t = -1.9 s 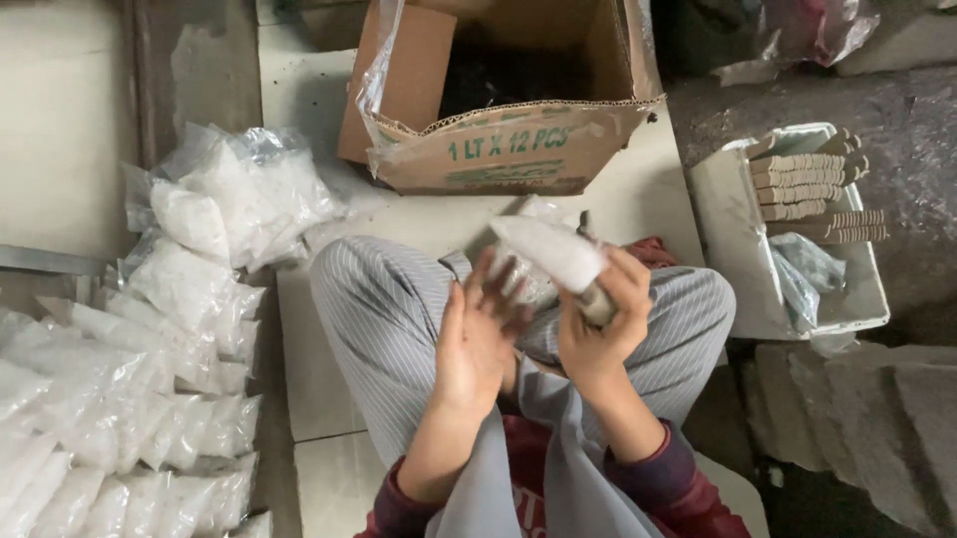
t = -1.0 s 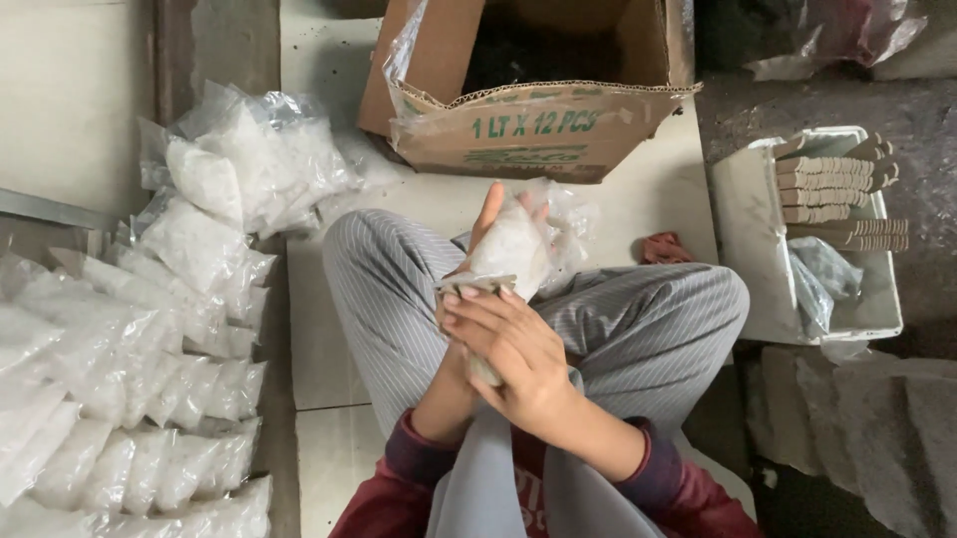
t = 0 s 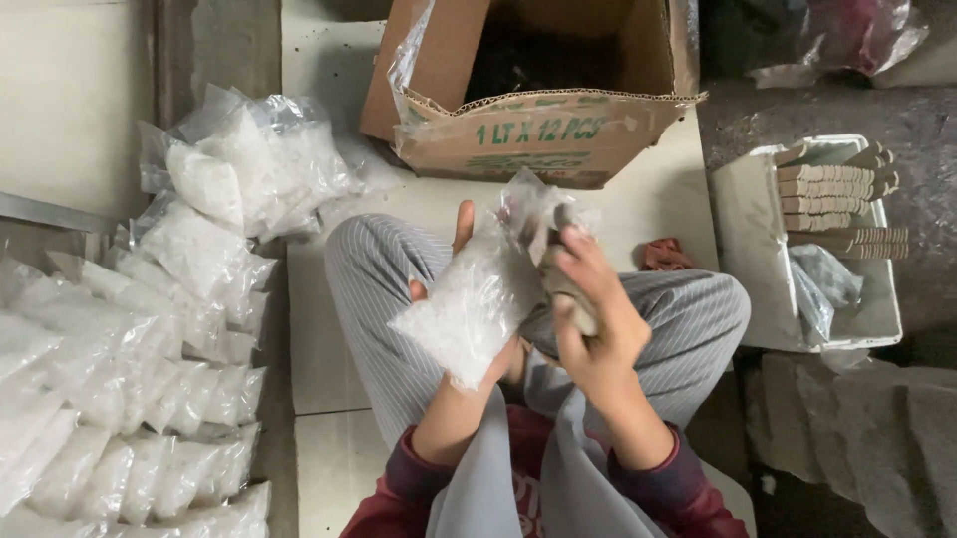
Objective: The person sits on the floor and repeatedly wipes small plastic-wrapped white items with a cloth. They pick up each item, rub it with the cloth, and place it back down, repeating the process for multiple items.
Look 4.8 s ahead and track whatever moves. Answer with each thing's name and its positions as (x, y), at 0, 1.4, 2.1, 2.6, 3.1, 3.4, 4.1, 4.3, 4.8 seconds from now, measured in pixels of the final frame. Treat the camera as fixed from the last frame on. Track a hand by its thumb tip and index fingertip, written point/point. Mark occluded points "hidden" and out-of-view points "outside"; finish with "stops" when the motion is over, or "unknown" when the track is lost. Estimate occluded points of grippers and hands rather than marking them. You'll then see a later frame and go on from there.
olive-beige wiping cloth: (565, 276) (624, 297) (579, 300) (624, 280) (626, 263) (639, 304) (643, 314) (633, 311) (680, 269)
clear plastic packet of white granules: (478, 296) (476, 289) (502, 314) (555, 301) (599, 290) (572, 277) (572, 291) (575, 296) (537, 283)
left hand: (409, 283)/(466, 203) (398, 270)/(453, 190) (454, 296)/(485, 255) (497, 306)/(503, 226) (580, 278)/(571, 270) (572, 265)/(558, 260) (550, 281)/(564, 253) (557, 281)/(558, 265) (525, 275)/(517, 260)
right hand: (559, 292)/(554, 253) (683, 292)/(672, 263) (555, 295)/(573, 233) (583, 263)/(586, 278) (685, 247)/(642, 264) (592, 277)/(596, 259) (604, 291)/(605, 303) (593, 311)/(597, 316) (735, 250)/(653, 223)

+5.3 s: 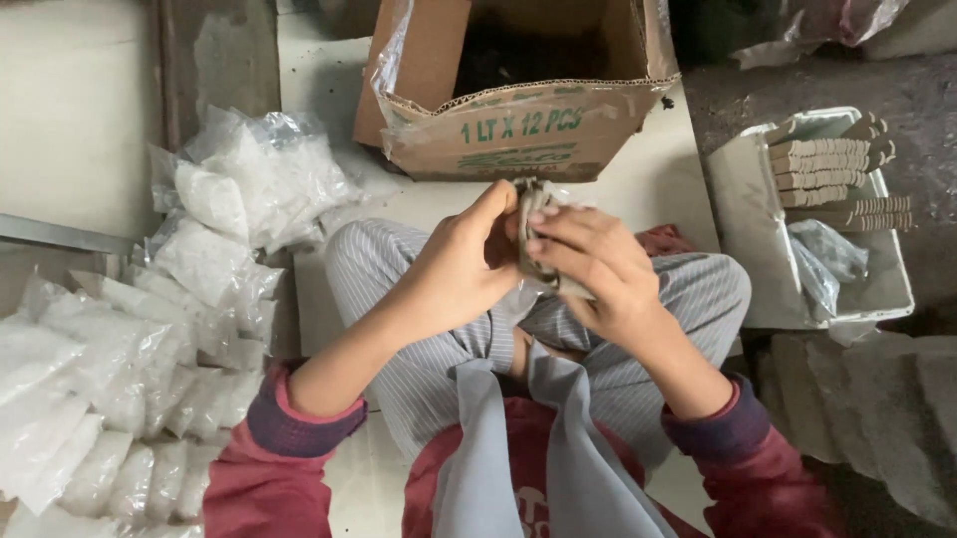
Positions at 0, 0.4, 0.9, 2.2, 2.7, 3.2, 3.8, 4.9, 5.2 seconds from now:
olive-beige wiping cloth: (538, 239) (554, 260) (584, 290) (580, 281) (595, 303) (590, 328) (572, 327) (629, 252) (584, 321)
clear plastic packet of white granules: (517, 291) (514, 290) (514, 319) (522, 314) (523, 320) (530, 322) (520, 327) (536, 314) (523, 310)
left hand: (520, 259)/(512, 236) (520, 244)/(507, 228) (531, 261)/(530, 247) (551, 267)/(527, 281) (561, 268)/(541, 289) (566, 268)/(544, 289) (550, 268)/(530, 290) (530, 282)/(532, 273) (527, 264)/(522, 270)
right hand: (534, 276)/(529, 247) (555, 306)/(547, 280) (554, 304)/(543, 267) (556, 302)/(567, 211) (582, 304)/(569, 214) (576, 376)/(556, 255) (564, 361)/(537, 277) (616, 284)/(618, 230) (548, 342)/(550, 330)

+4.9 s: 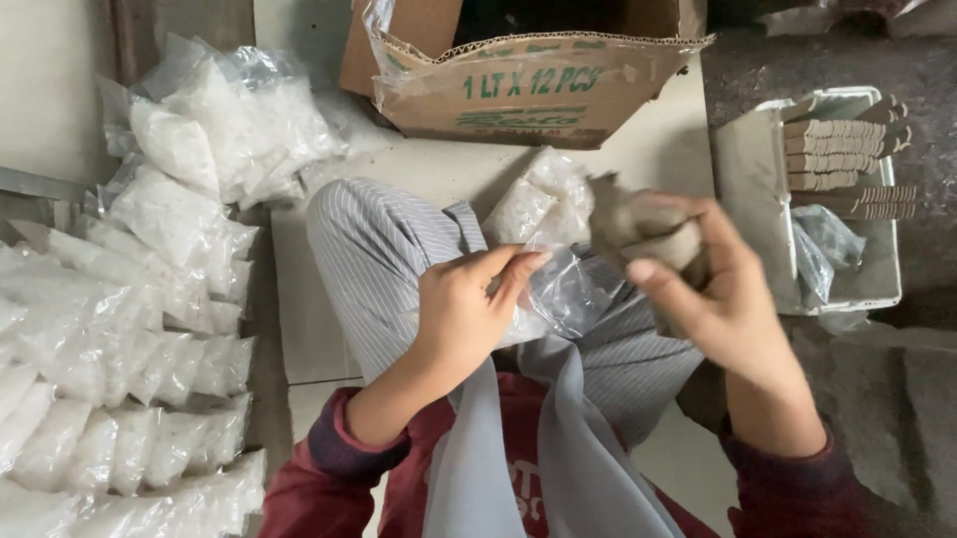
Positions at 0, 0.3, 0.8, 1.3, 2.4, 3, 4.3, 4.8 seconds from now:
olive-beige wiping cloth: (650, 239) (594, 310) (579, 319) (648, 294) (597, 279) (599, 271) (612, 309) (634, 329)
clear plastic packet of white granules: (541, 299) (528, 295) (526, 295) (517, 308) (525, 309) (534, 326) (529, 344) (533, 351)
left hand: (538, 264)/(539, 253) (537, 245)/(529, 250) (536, 243)/(529, 251) (523, 260)/(518, 259) (531, 269)/(501, 268) (540, 284)/(560, 271) (543, 263)/(549, 273) (557, 274)/(561, 280)
right hand: (634, 273)/(641, 213) (553, 330)/(556, 317) (559, 370)/(542, 334) (632, 324)/(625, 313) (567, 305)/(589, 279) (582, 284)/(564, 265) (591, 319)/(599, 279) (603, 323)/(600, 309)

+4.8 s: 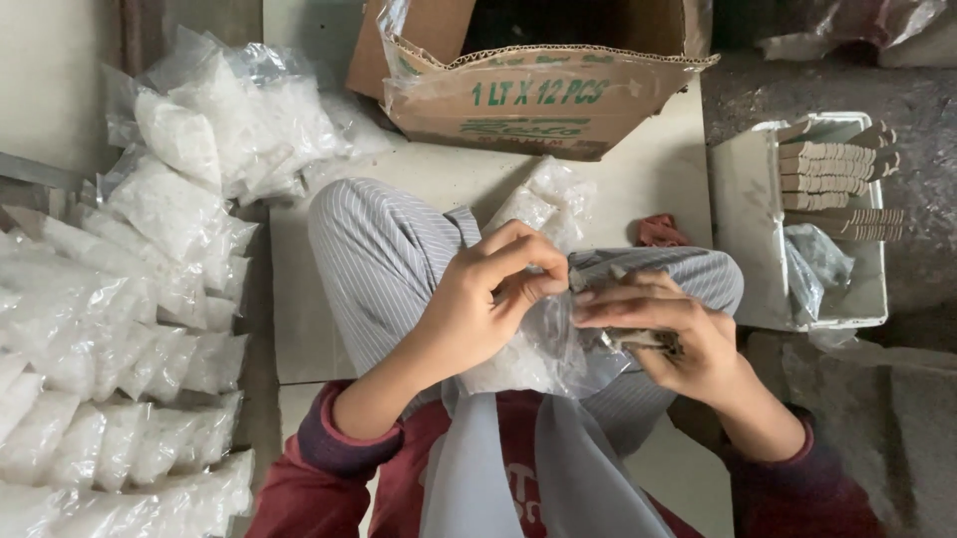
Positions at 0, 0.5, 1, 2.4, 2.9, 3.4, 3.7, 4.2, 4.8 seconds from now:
olive-beige wiping cloth: (636, 332) (624, 342) (637, 253) (515, 235) (605, 228) (514, 238) (596, 233) (679, 212) (664, 221)
clear plastic packet of white granules: (535, 351) (531, 338) (555, 278) (492, 200) (492, 218) (456, 233) (497, 239) stops
left hand: (562, 276)/(566, 281) (563, 275)/(567, 286) (512, 236)/(525, 242) (477, 225)/(504, 201) (423, 221)/(433, 163) (415, 257)/(426, 199) (405, 233)/(442, 183) (482, 246)/(461, 216) (491, 256)/(437, 204)
right hand: (604, 325)/(603, 311) (615, 351)/(596, 339) (644, 254)/(612, 210) (496, 269)/(516, 187) (599, 265)/(586, 225) (494, 264)/(479, 223) (602, 242)/(630, 197) (754, 207)/(692, 155) (697, 234)/(698, 194)

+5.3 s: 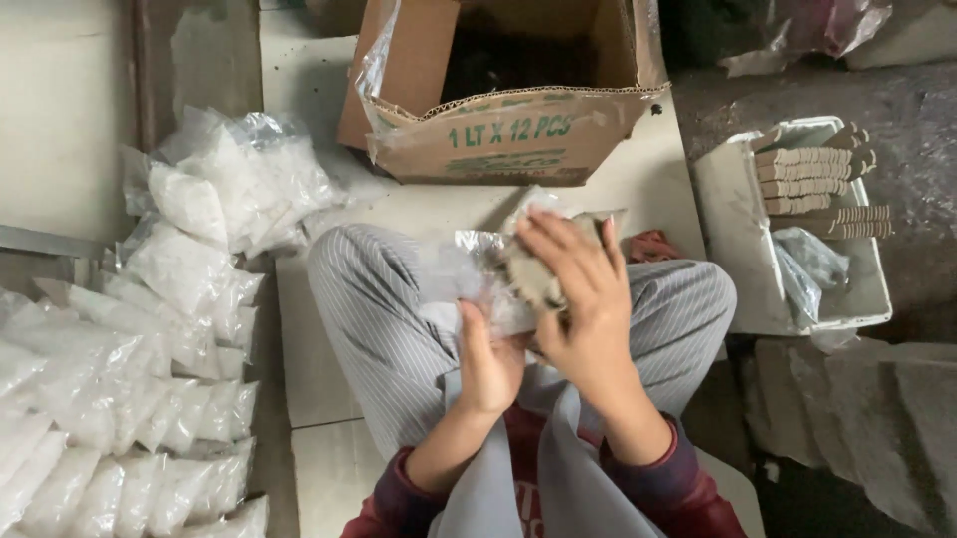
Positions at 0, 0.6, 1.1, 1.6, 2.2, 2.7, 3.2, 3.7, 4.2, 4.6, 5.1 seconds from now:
olive-beige wiping cloth: (541, 266) (590, 248) (475, 332) (507, 289) (512, 343) (260, 436) outside (512, 267) (538, 261) (525, 276) (562, 237)
clear plastic packet of white granules: (476, 287) (509, 268) (450, 269) (466, 311) (410, 284) (21, 520) outside hidden hidden hidden hidden
clear plastic packet of white granules: hidden hidden hidden hidden hidden hidden hidden (470, 267) (521, 241) (524, 240) (507, 248)
left hand: (457, 299)/(497, 254) (451, 284)/(452, 255) (401, 298)/(456, 227) (405, 305)/(418, 221) (347, 271)/(407, 179) (84, 531)/outside outside (335, 310)/(315, 285) (514, 252)/(487, 231) (528, 245)/(505, 234) (467, 228)/(481, 215)
right hand: (554, 294)/(517, 223) (592, 246)/(600, 231) (467, 376)/(426, 326) (515, 290)/(505, 229) (525, 335)/(507, 288) (257, 426)/(216, 412) outside (521, 257)/(493, 247) (528, 258)/(539, 256) (534, 245)/(537, 254) (573, 261)/(595, 191)

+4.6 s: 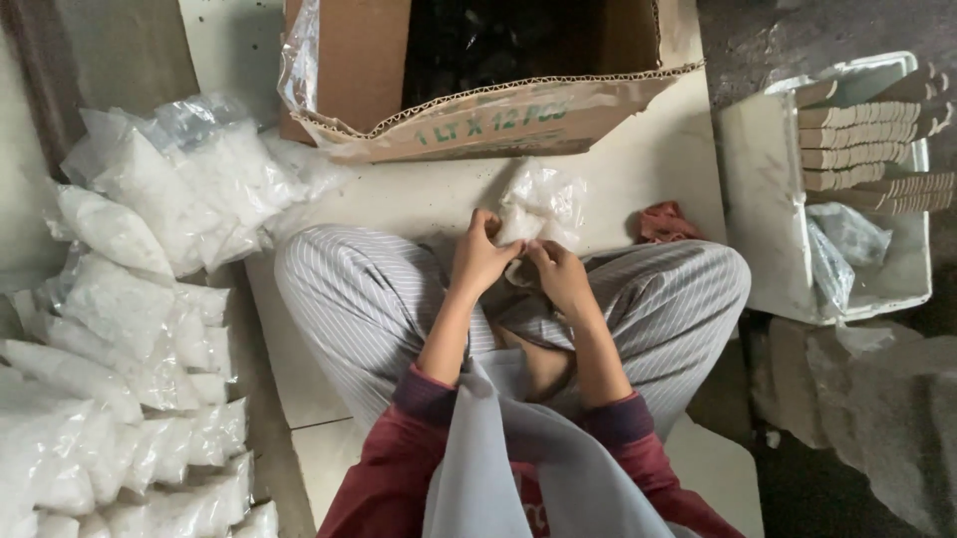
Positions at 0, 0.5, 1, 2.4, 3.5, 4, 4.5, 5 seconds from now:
olive-beige wiping cloth: (520, 271) (557, 314) (445, 312) (494, 448) (502, 351) (516, 358) (531, 366) (547, 375)
clear plastic packet of white granules: (519, 227) (494, 285) (467, 345) (486, 410) (464, 367) (452, 361) (441, 356) (386, 370)
left hand: (523, 240)/(497, 223) (440, 292)/(461, 242) (447, 379)/(417, 332) (520, 483)/(473, 400) (454, 379)/(427, 315) (659, 413)/(637, 387) (406, 359)/(404, 356) (349, 422)/(347, 362)
right hand: (530, 239)/(534, 241) (570, 351)/(599, 253) (472, 322)/(456, 257) (497, 487)/(495, 452) (495, 351)/(517, 338) (589, 375)/(604, 371) (400, 379)/(385, 340) (541, 360)/(541, 376)

